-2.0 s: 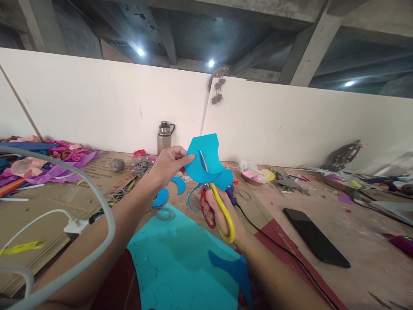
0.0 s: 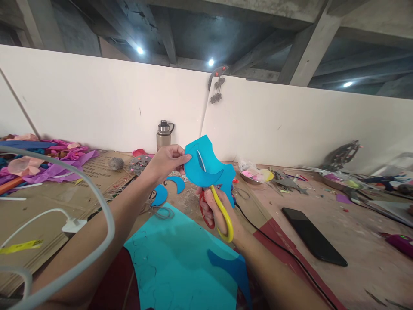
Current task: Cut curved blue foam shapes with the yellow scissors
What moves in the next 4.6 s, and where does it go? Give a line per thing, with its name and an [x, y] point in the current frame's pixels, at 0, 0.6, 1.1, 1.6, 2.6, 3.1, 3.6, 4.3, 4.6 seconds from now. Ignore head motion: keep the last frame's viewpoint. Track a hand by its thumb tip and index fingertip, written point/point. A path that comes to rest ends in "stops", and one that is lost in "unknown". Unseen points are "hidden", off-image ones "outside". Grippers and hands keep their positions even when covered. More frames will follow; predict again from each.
curved blue foam piece: [203, 165] [203, 166] [204, 170] [203, 171] [205, 172] [204, 176] [205, 177] [207, 180] [207, 180]
left hand: [194, 156]/[185, 159] [196, 158]/[185, 159] [198, 162]/[183, 164] [198, 161]/[183, 162] [197, 160]/[185, 164] [197, 158]/[189, 162] [200, 159]/[191, 163] [202, 160]/[192, 165] [203, 161]/[193, 166]
right hand: [204, 187]/[200, 195] [204, 187]/[201, 196] [204, 188]/[201, 201] [198, 197]/[199, 198] [199, 190]/[199, 196] [194, 196]/[204, 205] [197, 193]/[205, 204] [195, 197]/[206, 209] [196, 194]/[209, 206]

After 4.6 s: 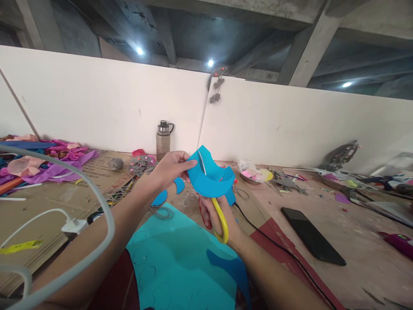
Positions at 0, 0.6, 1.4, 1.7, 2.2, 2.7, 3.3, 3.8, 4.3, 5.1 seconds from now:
yellow and red handled scissors: [213, 203] [212, 204] [213, 205] [213, 205] [210, 191] [211, 187] [185, 241] [188, 239] stops
curved blue foam piece: [206, 180] [206, 181] [207, 183] [206, 183] [187, 174] [166, 181] [160, 186] [166, 190] [177, 181] [180, 194]
left hand: [202, 161]/[192, 166] [202, 161]/[192, 167] [202, 163]/[193, 171] [203, 164]/[193, 170] [185, 150]/[182, 152] [167, 156]/[165, 158] [152, 162]/[152, 163] [162, 168]/[158, 171] unknown
right hand: [195, 194]/[208, 205] [193, 196]/[205, 209] [197, 192]/[204, 206] [195, 193]/[205, 208] [197, 191]/[200, 190] [200, 190]/[202, 182] [191, 242]/[181, 232] [188, 204]/[187, 189] [197, 191]/[199, 181] [194, 188]/[190, 190]

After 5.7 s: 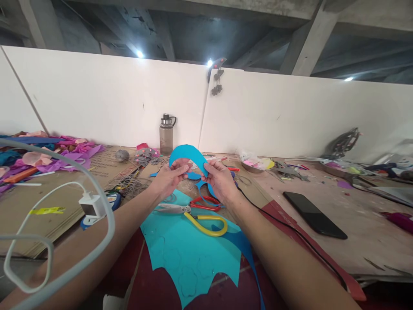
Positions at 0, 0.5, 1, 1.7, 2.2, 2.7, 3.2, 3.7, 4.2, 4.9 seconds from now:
yellow and red handled scissors: [194, 214] [194, 214] [191, 215] [203, 172] [215, 164] [217, 165] [220, 162] stops
curved blue foam piece: [187, 153] [175, 142] [177, 114] [161, 110] [172, 119] [192, 129] stops
left hand: [188, 165]/[188, 162] [183, 145]/[178, 152] [184, 112]/[181, 120] [170, 108]/[168, 115] [182, 118]/[180, 123] [202, 126]/[204, 136] [205, 129]/[209, 139] stops
right hand: [203, 162]/[206, 166] [196, 169]/[197, 175] [202, 224]/[189, 202] [198, 184]/[194, 177] [208, 159]/[204, 157] [210, 156]/[209, 167] [214, 151]/[212, 168] [214, 154]/[212, 169] stops

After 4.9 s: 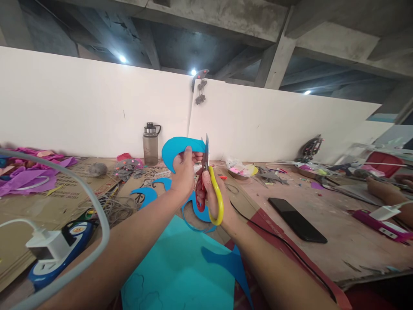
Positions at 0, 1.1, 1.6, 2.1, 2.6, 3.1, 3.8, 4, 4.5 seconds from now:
curved blue foam piece: [179, 145] [177, 141] [177, 139] [177, 140] [178, 140] [177, 138] [176, 137] [176, 136] [180, 136]
left hand: [192, 143]/[196, 153] [190, 140]/[191, 151] [192, 138]/[192, 151] [193, 138]/[193, 150] [193, 138]/[193, 150] [193, 137]/[191, 149] [195, 136]/[189, 148] [194, 137]/[189, 148] [199, 140]/[195, 151]

